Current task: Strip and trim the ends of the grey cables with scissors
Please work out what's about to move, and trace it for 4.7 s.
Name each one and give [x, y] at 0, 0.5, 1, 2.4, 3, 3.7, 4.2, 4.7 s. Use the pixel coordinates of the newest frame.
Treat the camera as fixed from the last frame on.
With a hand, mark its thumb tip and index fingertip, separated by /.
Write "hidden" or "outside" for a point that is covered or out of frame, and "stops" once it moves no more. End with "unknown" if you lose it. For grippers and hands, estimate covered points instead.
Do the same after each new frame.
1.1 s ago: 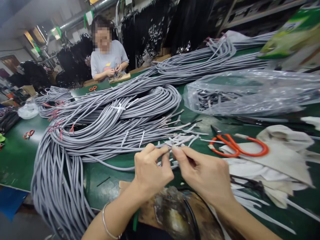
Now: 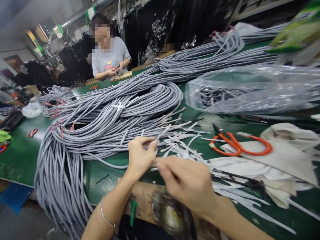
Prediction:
grey cable with stripped end: [154, 141] [155, 141] [152, 143] [155, 149] [161, 147] [160, 148] [153, 144] [156, 145]
thin black pick tool: hidden [181, 153] hidden [181, 158] [185, 156] [181, 161] [188, 155] [188, 157]
left hand: [153, 142]/[158, 141] [156, 142]/[162, 142] [154, 144]/[161, 142] [156, 147]/[163, 143] [159, 146]/[164, 143] [159, 147]/[164, 144] [152, 143]/[158, 141] [157, 145]/[163, 142]
right hand: [161, 158]/[158, 164] [168, 142]/[171, 154] [163, 159]/[161, 169] [167, 144]/[164, 154] [169, 145]/[167, 156] [168, 147]/[165, 154] [168, 143]/[166, 153] [173, 143]/[172, 150]

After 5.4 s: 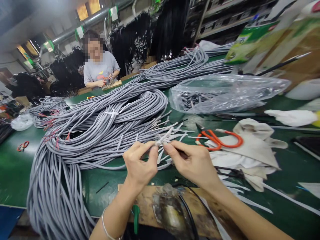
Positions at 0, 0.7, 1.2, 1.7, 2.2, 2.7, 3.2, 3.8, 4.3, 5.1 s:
grey cable with stripped end: [154, 146] [154, 147] [155, 147] [155, 147] [155, 148] [147, 141] [155, 146] [150, 141] [152, 143] [148, 144]
left hand: [154, 146]/[160, 144] [154, 146]/[160, 144] [155, 147]/[159, 144] [155, 146]/[159, 144] [155, 148]/[160, 146] [149, 141]/[156, 143] [155, 148]/[160, 145] [148, 142]/[155, 140] [153, 145]/[158, 143] [152, 141]/[155, 148]
right hand: [165, 145]/[169, 159] [169, 144]/[169, 153] [169, 143]/[171, 153] [168, 144]/[172, 155] [164, 148]/[164, 160] [162, 144]/[164, 159] [164, 146]/[164, 160] [164, 141]/[163, 149] [163, 143]/[166, 154] [164, 140]/[165, 150]

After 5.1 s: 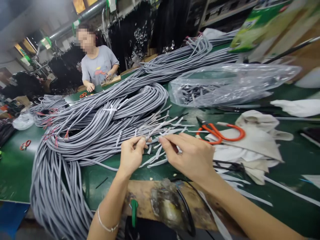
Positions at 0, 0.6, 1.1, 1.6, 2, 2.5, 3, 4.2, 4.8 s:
grey cable with stripped end: [145, 140] [147, 142] [142, 137] [149, 138] [140, 134] [146, 138] [149, 143] [147, 140] [155, 143]
thin black pick tool: [177, 148] [174, 149] [171, 158] [193, 142] [212, 129] hidden hidden hidden [186, 137]
left hand: [149, 136]/[153, 143] [151, 141]/[153, 151] [145, 133]/[144, 137] [154, 136]/[148, 135] [148, 134]/[141, 131] [152, 136]/[150, 143] [153, 142]/[153, 145] [150, 140]/[145, 146] [162, 146]/[154, 141]
right hand: [161, 136]/[163, 145] [159, 138]/[161, 146] [145, 153]/[155, 159] [150, 136]/[152, 139] [183, 118]/[183, 129] [162, 136]/[161, 144] [166, 139]/[164, 146] [166, 133]/[172, 125] [159, 140]/[166, 131]

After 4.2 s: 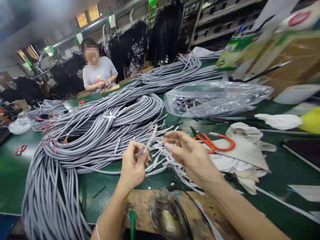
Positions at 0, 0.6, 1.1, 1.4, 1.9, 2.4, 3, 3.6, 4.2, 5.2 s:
grey cable with stripped end: [146, 148] [154, 151] [153, 155] [152, 155] [156, 154] [151, 150] [150, 151] [152, 154] [155, 155] [154, 158]
thin black pick tool: hidden [183, 146] [175, 154] [175, 152] [176, 148] [190, 143] [198, 144] [208, 144] hidden hidden
left hand: [148, 148]/[144, 154] [160, 155]/[152, 149] [157, 155]/[139, 155] [155, 156]/[137, 154] [164, 159]/[152, 148] [160, 154]/[159, 153] [154, 152]/[151, 159] [152, 156]/[152, 161] [153, 156]/[157, 158] [153, 157]/[158, 161]
right hand: [164, 142]/[170, 135] [157, 149]/[164, 140] [160, 154]/[152, 136] [155, 155]/[154, 142] [156, 147]/[158, 141] [166, 136]/[166, 135] [157, 146]/[151, 151] [182, 134]/[188, 132] [171, 147]/[173, 154] unknown

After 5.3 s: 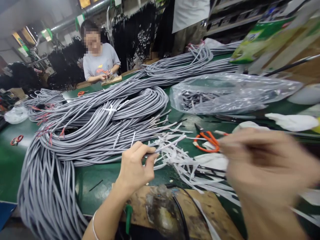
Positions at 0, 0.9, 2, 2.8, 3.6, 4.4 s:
grey cable with stripped end: [154, 153] [154, 153] [163, 151] [156, 163] [122, 137] [136, 140]
left hand: [153, 152]/[157, 157] [154, 153]/[158, 157] [154, 156]/[168, 152] [152, 165]/[157, 176] [123, 137]/[112, 143] [138, 144]/[140, 138]
right hand: [214, 136]/[214, 148] [171, 144]/[175, 152] [174, 140]/[178, 148] [203, 120]/[212, 119] [135, 136]/[140, 128] [146, 137]/[144, 133]

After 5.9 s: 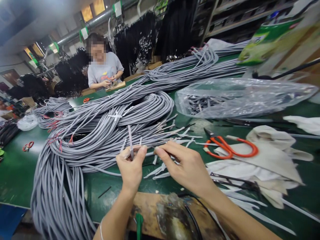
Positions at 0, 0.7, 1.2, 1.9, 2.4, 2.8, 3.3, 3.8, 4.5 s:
grey cable with stripped end: [132, 152] [134, 152] [139, 156] [142, 158] [149, 157] [152, 148] [152, 149] [153, 151] [152, 152]
thin black pick tool: [173, 158] [173, 160] [183, 150] [197, 137] [189, 152] [182, 165] hidden hidden hidden
left hand: [145, 146]/[145, 148] [146, 147]/[148, 153] [149, 149]/[151, 158] [151, 151]/[152, 165] [166, 161]/[163, 168] [151, 148]/[154, 149] [153, 146]/[158, 148] [156, 150]/[161, 151] [158, 151]/[162, 156]
right hand: [157, 148]/[157, 158] [157, 150]/[153, 148] [160, 144]/[160, 148] [175, 131]/[177, 139] [154, 162]/[143, 145] [159, 149]/[156, 153] [172, 143]/[168, 144] [166, 145]/[167, 151] [159, 144]/[163, 153]

